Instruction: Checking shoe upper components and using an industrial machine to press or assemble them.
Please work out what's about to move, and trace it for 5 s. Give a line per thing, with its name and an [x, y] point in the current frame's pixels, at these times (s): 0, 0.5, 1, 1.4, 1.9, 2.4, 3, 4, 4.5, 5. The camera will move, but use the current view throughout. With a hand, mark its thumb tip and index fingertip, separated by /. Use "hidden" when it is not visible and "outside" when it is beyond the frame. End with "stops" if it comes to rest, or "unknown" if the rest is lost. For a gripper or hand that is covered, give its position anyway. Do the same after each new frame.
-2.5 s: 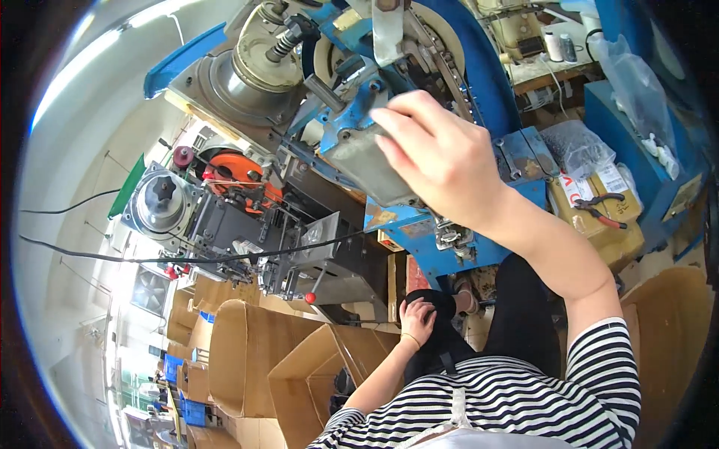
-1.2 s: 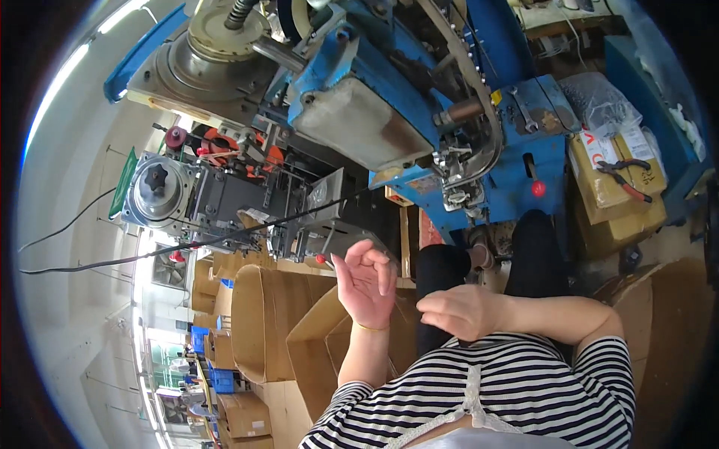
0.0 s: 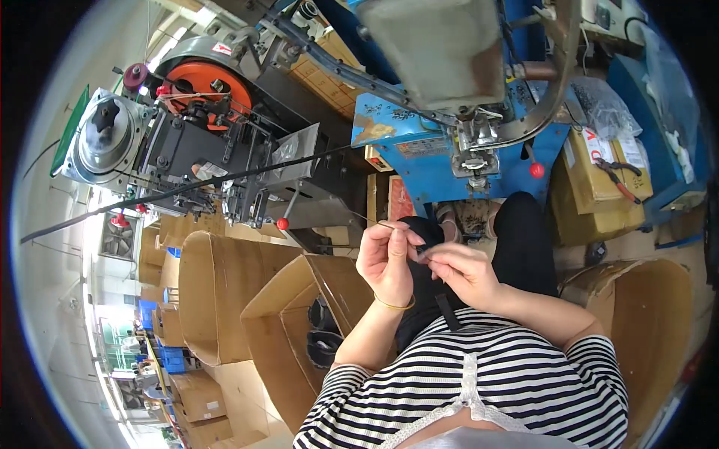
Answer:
thin metal wire: [384, 226] [383, 224] [387, 146] [336, 84] hidden hidden hidden [349, 109] [360, 163] [363, 165]
left hand: [399, 232]/[400, 230] [395, 228]/[399, 224] [408, 234]/[399, 219] [422, 258]/[413, 247] stops
right hand: [433, 267]/[427, 260] [428, 252]/[425, 243] [409, 169]/[404, 155] [358, 101]/[355, 90] [336, 98]/[327, 75] [314, 64]/[305, 46] [295, 42]/[278, 18] [402, 164]/[395, 137] [406, 195]/[397, 176] [408, 200]/[401, 181]

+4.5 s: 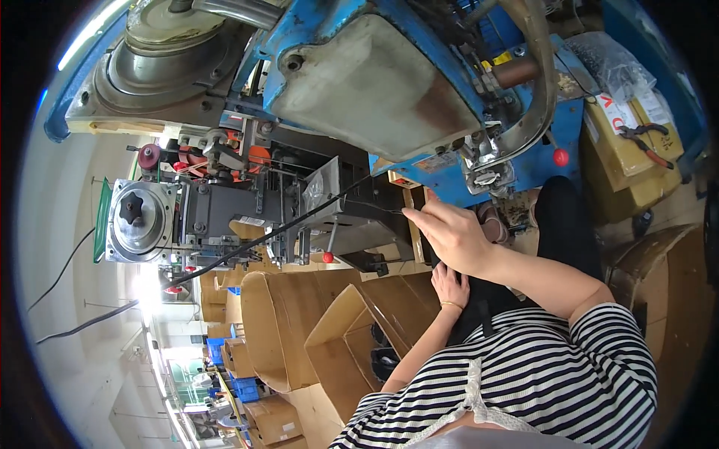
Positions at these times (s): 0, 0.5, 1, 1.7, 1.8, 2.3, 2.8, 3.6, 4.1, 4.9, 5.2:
thin metal wire: [372, 205] [375, 207] [376, 211] [373, 214] [371, 213] [314, 132] [300, 111] [215, 92] [220, 93] [202, 90] [298, 152]
right hand: [424, 226]/[410, 211] [428, 231]/[415, 215] [428, 233]/[417, 220] [426, 235]/[416, 222] [422, 233]/[412, 219] [355, 160]/[339, 142] [342, 140]/[325, 120] [247, 104]/[239, 98] [253, 111]/[245, 105] [239, 107]/[230, 100] [320, 154]/[314, 144]

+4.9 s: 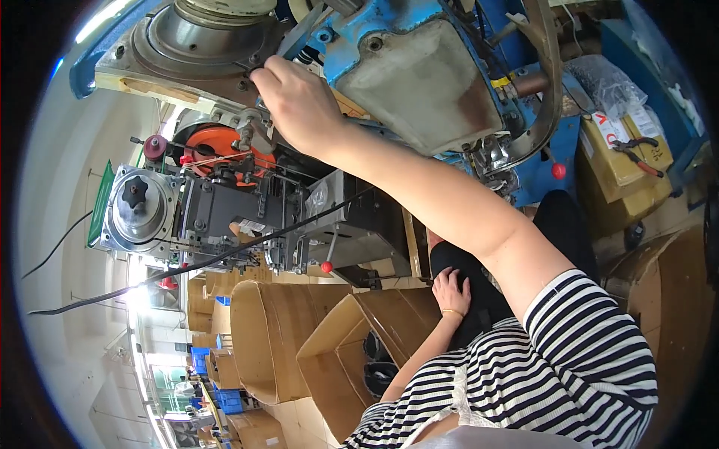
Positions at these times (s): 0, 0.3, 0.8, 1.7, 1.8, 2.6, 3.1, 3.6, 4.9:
thin metal wire: [242, 70] [328, 144] [430, 243] [474, 281] [476, 281] [593, 115] hidden hidden hidden
left hand: [468, 279]/[459, 270] [468, 281]/[459, 270] [469, 279]/[460, 269] [471, 279]/[462, 270] [472, 279]/[463, 269] [470, 279]/[462, 270] [471, 280]/[463, 271] [471, 280]/[462, 271] [502, 247]/[500, 246]
right hand: [274, 93]/[268, 84] [346, 149]/[342, 139] [470, 267]/[471, 260] [499, 290]/[501, 285] [503, 292]/[504, 286] [610, 117]/[612, 115] [561, 92]/[565, 91] [590, 162]/[587, 155] [630, 263]/[633, 254]

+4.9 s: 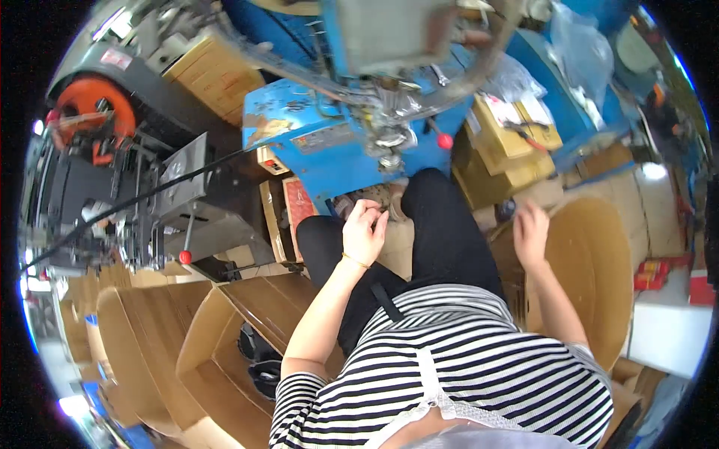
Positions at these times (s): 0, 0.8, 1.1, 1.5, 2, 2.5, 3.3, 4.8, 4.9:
black shoe upper with eyelet holes: hidden [493, 312] [474, 297] [542, 273] [478, 270] [456, 264] [425, 239] stops
left hand: [383, 213]/[380, 212] [402, 260]/[401, 254] [394, 267]/[393, 259] [457, 248]/[460, 234] [475, 240]/[478, 209] [425, 274]/[435, 265] [390, 250]/[385, 240] unknown
right hand: [519, 220]/[521, 211] [492, 325]/[494, 328] [487, 313]/[486, 315] [553, 287]/[556, 283] [509, 256]/[505, 233] [477, 270]/[469, 253] [456, 224]/[446, 219] [449, 227]/[440, 224] [450, 227]/[442, 223]

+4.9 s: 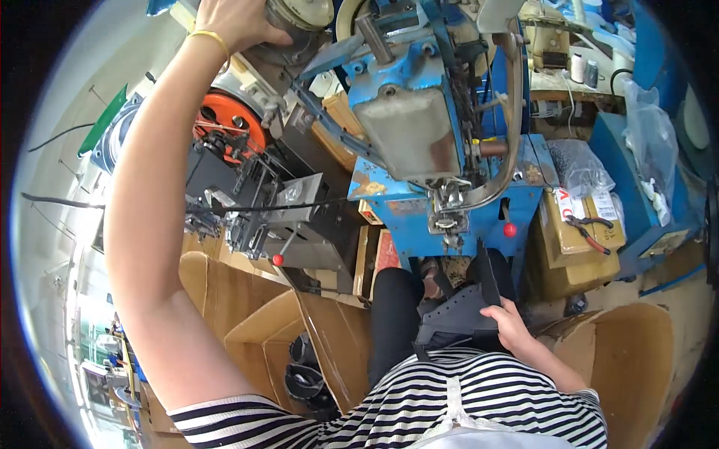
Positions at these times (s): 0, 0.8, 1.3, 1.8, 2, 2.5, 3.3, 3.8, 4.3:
round metal feeder drum: [283, 22] [274, 27] [275, 24] [271, 21] [273, 20] [272, 22] [273, 23] [274, 21] [269, 17]
left hand: [287, 49]/outside [246, 34]/outside [275, 34]/outside outside [246, 7]/outside [254, 9]/outside [255, 33]/outside [247, 21]/outside [200, 1]/outside

